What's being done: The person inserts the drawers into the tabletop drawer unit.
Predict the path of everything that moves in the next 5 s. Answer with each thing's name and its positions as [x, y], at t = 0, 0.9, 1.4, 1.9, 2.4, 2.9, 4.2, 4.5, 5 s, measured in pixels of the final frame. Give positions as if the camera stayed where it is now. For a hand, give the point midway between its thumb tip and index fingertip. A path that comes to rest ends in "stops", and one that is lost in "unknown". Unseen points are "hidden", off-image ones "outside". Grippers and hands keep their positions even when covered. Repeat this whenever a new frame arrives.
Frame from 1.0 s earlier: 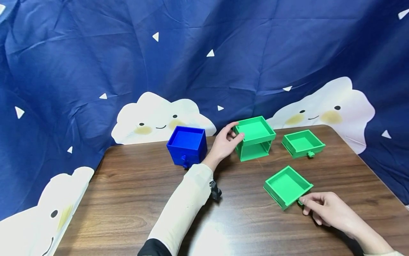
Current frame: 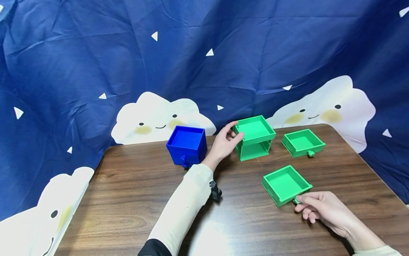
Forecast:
green drawer with knob: [286, 186] [281, 178] [275, 174] [273, 169] [269, 166] [265, 163] [260, 161] stops
right hand: [300, 201] [294, 192] [287, 187] [283, 182] [279, 178] [274, 175] [269, 172] stops

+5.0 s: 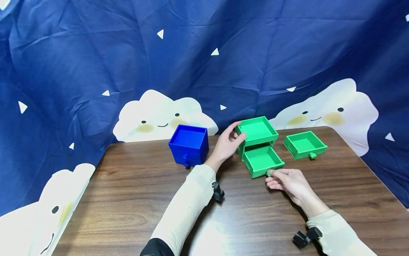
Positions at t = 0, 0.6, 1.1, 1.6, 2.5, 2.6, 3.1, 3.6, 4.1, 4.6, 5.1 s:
green drawer with knob: [263, 161] [261, 158] [260, 156] [259, 155] [258, 153] stops
right hand: [271, 173] [269, 170] [267, 166] [266, 164] [264, 159] [263, 159] [263, 157] [261, 155] [265, 156] [274, 160] [279, 161]

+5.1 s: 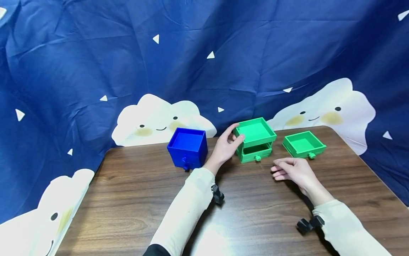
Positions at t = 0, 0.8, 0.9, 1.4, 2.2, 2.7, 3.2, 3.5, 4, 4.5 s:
right hand: [278, 162] [291, 160] [293, 160] [303, 158] [316, 156] [319, 155] [316, 157] stops

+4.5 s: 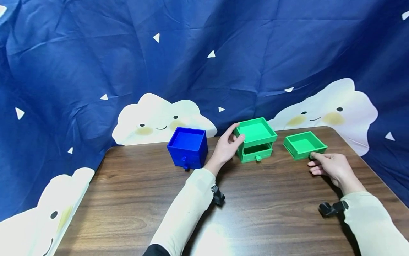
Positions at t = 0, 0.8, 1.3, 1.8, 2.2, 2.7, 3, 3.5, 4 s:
green drawer with knob: [305, 145] [305, 147] [303, 148] [302, 148] [302, 149] [298, 153] [295, 154] [290, 156] [285, 157]
right hand: [316, 155] [313, 154] [312, 155] [311, 158] [310, 160] [307, 164] [305, 165] [301, 167] [295, 167]

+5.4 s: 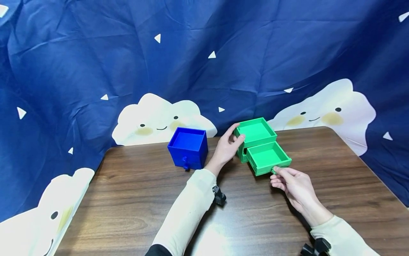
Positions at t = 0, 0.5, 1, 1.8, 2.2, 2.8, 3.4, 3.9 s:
green drawer with knob: [268, 158] [266, 157] [266, 157] [263, 154] [262, 152] [260, 149] stops
right hand: [277, 168] [273, 167] [273, 167] [270, 163] [269, 161] [267, 157] [264, 152] [264, 151]

